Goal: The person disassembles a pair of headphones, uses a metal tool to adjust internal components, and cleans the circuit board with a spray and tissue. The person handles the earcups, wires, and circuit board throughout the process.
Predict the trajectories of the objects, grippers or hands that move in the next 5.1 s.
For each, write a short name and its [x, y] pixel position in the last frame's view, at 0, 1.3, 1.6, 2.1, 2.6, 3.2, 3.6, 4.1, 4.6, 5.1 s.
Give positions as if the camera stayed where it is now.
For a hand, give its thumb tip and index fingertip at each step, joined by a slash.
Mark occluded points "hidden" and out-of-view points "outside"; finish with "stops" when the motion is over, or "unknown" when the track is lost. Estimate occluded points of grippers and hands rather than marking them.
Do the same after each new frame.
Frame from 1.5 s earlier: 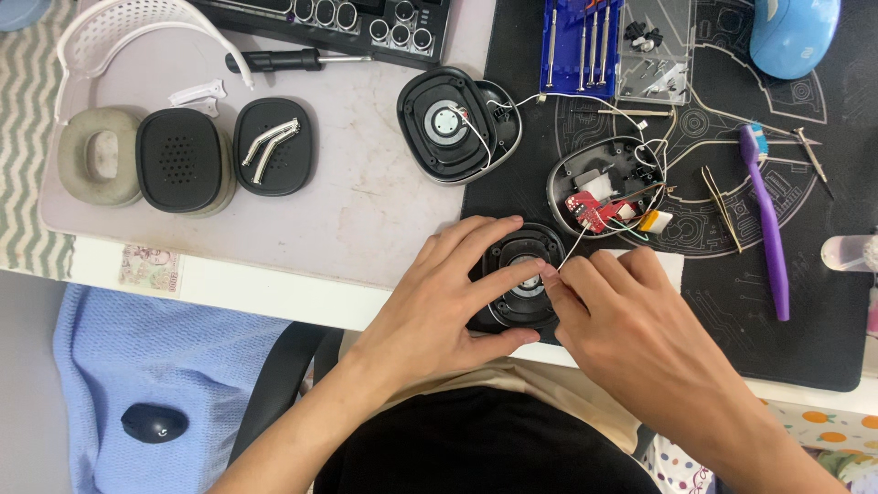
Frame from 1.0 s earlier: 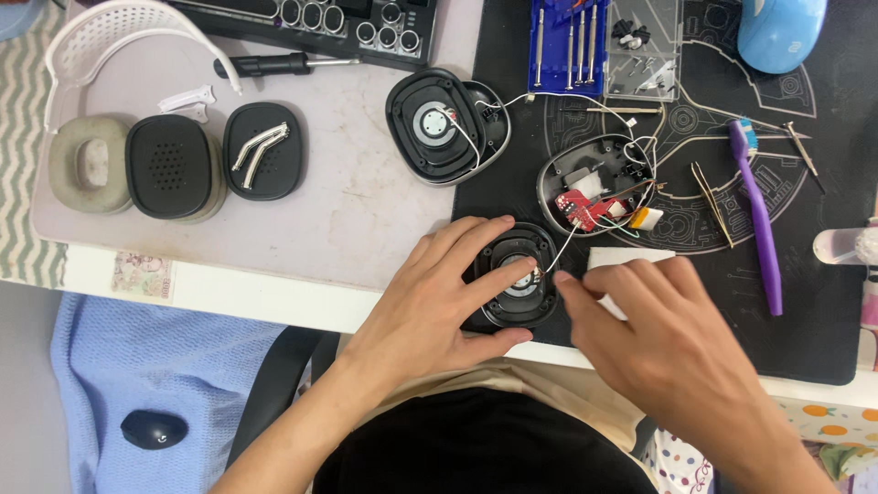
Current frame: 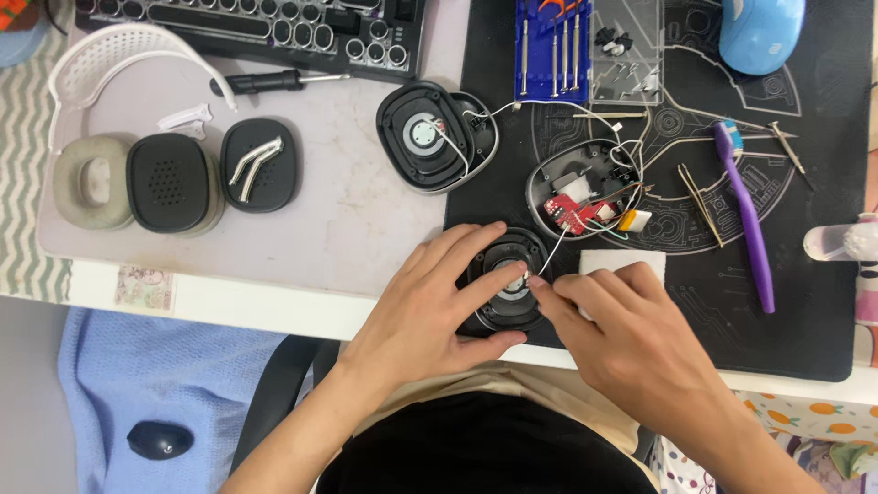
left hand: [524, 335]/[519, 267] [527, 336]/[523, 269] [527, 335]/[523, 273] [530, 336]/[523, 265] [530, 333]/[533, 274] [532, 336]/[529, 276] [535, 333]/[529, 278] [533, 338]/[529, 269] [531, 333]/[530, 267] [541, 384]/[543, 321]
right hand: [578, 297]/[537, 280] [576, 286]/[567, 276] [569, 298]/[556, 290] [572, 291]/[561, 278] [598, 289]/[590, 279] [628, 300]/[619, 290] [604, 312]/[600, 298] [559, 310]/[559, 294] [555, 295]/[561, 274] [547, 345]/[551, 343]

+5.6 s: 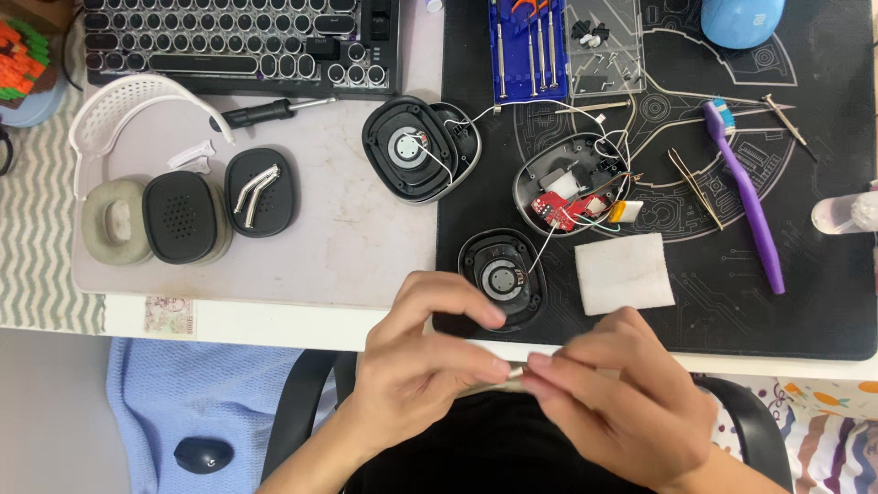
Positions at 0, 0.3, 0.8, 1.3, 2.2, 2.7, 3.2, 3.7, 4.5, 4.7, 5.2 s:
tiny white scrap: [516, 372] [518, 397] hidden hidden [514, 276] [516, 273] [519, 278] [518, 275] [516, 276] [514, 275] hidden
left hand: [494, 372]/[508, 371] [497, 368]/[510, 388] [510, 306]/[507, 301] [512, 270]/[509, 274] [514, 268]/[498, 242] [512, 265]/[499, 231] [518, 267]/[507, 228] [515, 267]/[483, 236] [515, 272]/[499, 229] [512, 271]/[503, 224] [493, 260]/[501, 239]
right hand: [529, 366]/[538, 356] [524, 395]/[536, 385] [567, 339]/[579, 336] [585, 314]/[589, 315] [536, 295]/[518, 274] [534, 304]/[518, 277] [549, 317]/[540, 302] [535, 306]/[524, 280] [538, 301]/[524, 279] [539, 296]/[519, 275] [564, 306]/[555, 295]

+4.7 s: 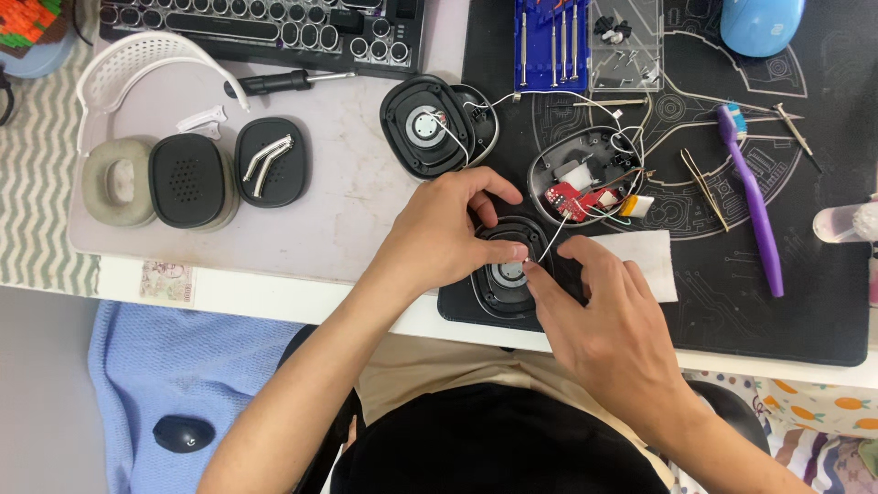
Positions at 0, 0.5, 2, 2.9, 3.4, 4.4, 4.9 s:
black speaker plate with silver driver: [510, 266] [512, 267] [565, 286] stops
red circuit board: [575, 200] [575, 200] [581, 199] [585, 198] [585, 192] [593, 197] [584, 239]
small silver battery with yellow tape: [637, 206] [637, 206] [641, 203] [637, 202] [613, 228] stops
gray earcup shell with white block: [584, 174] [584, 174] [598, 169] [604, 161] [628, 160] [687, 123] [687, 123]
white folded tissue: [631, 268] [631, 268] [719, 233] [750, 216] stops
left hand: [524, 257]/[518, 210] [505, 245]/[515, 224] [567, 231]/[562, 171] [572, 198]/[579, 181] [577, 174]/[586, 153] [574, 205]/[573, 200] [562, 255]/[561, 253]
right hand: [548, 284]/[531, 261] [573, 293]/[566, 281] [684, 215]/[669, 197] [663, 200]/[657, 177] [649, 194]/[637, 165] [598, 244]/[619, 213] [650, 239]/[648, 228]

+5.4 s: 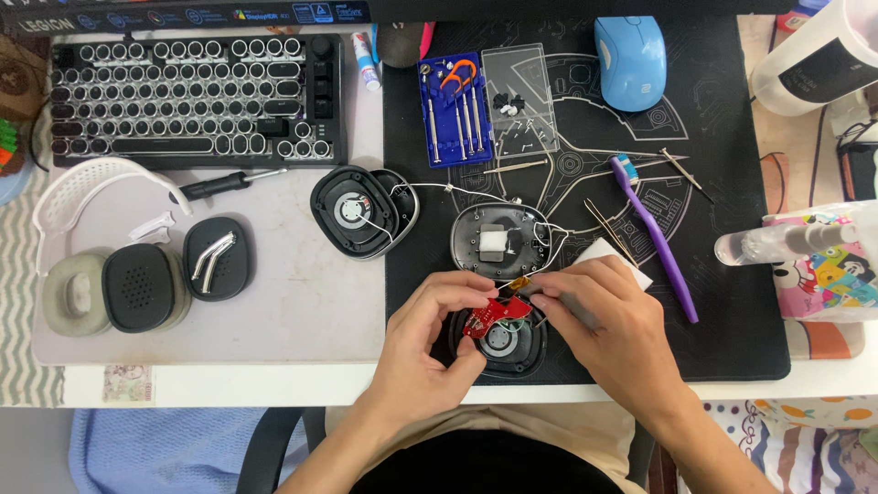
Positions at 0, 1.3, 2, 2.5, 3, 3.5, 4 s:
red circuit board: [494, 314] [498, 281] [496, 279] [480, 271] [481, 281] stops
small silver battery with yellow tape: [525, 283] [539, 270] [551, 286] [537, 292] [534, 299] [531, 304] [531, 313]
left hand: [464, 340]/[487, 304] [501, 315]/[482, 254] [492, 313]/[471, 255] [465, 290]/[481, 252] [461, 288]/[489, 263] [462, 292]/[490, 267] [455, 290]/[484, 265]
right hand: [536, 296]/[533, 284] [544, 275]/[541, 267] [551, 299]/[555, 264] [552, 316]/[539, 279] [550, 297]/[528, 285] [550, 295]/[534, 296] [552, 299]/[526, 294]

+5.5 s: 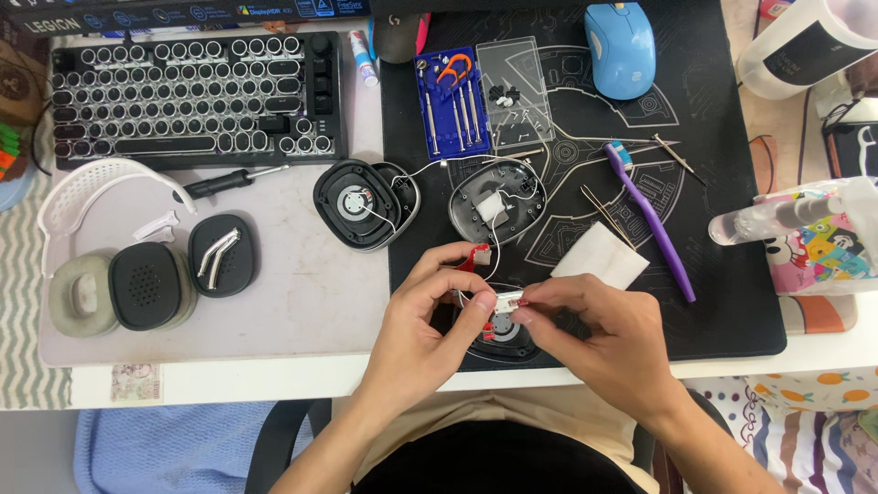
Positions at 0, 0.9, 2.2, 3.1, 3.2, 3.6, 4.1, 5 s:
red circuit board: [471, 262] [469, 267] [461, 269] [473, 279] [473, 279] [475, 281] [479, 287] [486, 288]
small silver battery with yellow tape: [506, 302] [505, 301] [499, 290] [508, 309] [509, 310] [522, 293] [524, 287] [546, 267]
left hand: [488, 297]/[495, 300] [493, 313]/[500, 299] [491, 300]/[489, 292] [503, 319]/[505, 292] [505, 322]/[508, 292] [491, 314]/[506, 289] [464, 281]/[485, 272] [497, 338]/[480, 245]
right hand: [519, 316]/[529, 297] [526, 312]/[527, 309] [521, 332]/[521, 335] [526, 312]/[517, 303] [529, 312]/[518, 300] [535, 292]/[522, 280] [543, 280]/[523, 271] [570, 263]/[550, 246]

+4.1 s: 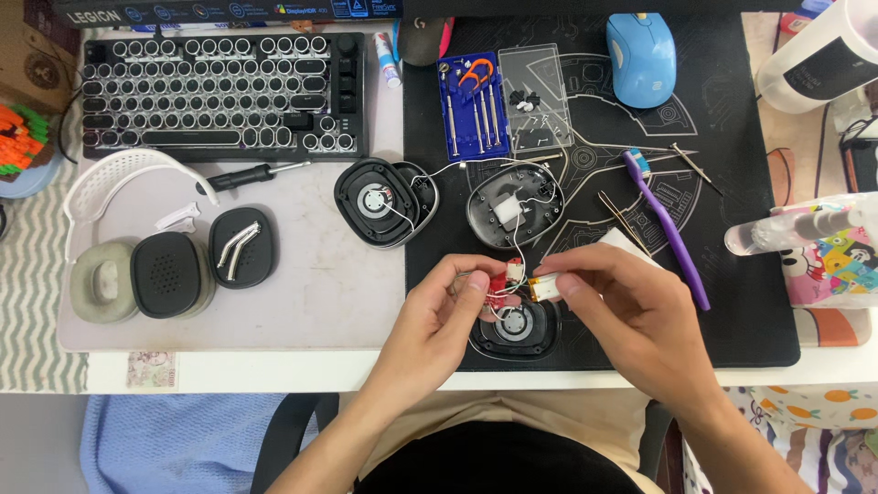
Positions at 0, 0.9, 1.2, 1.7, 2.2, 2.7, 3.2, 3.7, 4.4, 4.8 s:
red circuit board: [498, 285] [507, 286] [491, 270] [495, 258] [490, 264] [493, 272] [497, 285] [497, 298] [509, 277] [519, 280]
small silver battery with yellow tape: [545, 287] [565, 268] [555, 278] [568, 284] [546, 298] [558, 292] [554, 314] [545, 323] [548, 288] [552, 279]
left hand: [484, 279]/[504, 271] [516, 335]/[502, 244] [491, 301]/[485, 237] [493, 282]/[491, 251] [487, 279]/[486, 262] [485, 280]/[476, 279] [495, 294]/[483, 290] [501, 309]/[493, 293] [508, 294]/[503, 258] [515, 295]/[510, 255]
right hand: [564, 280]/[544, 271] [590, 265]/[569, 247] [556, 300]/[559, 273] [562, 301]/[552, 270] [555, 316]/[545, 282] [555, 301]/[543, 283] [552, 320]/[538, 298] [555, 317]/[531, 291] [557, 299]/[544, 263] [559, 287]/[538, 258]

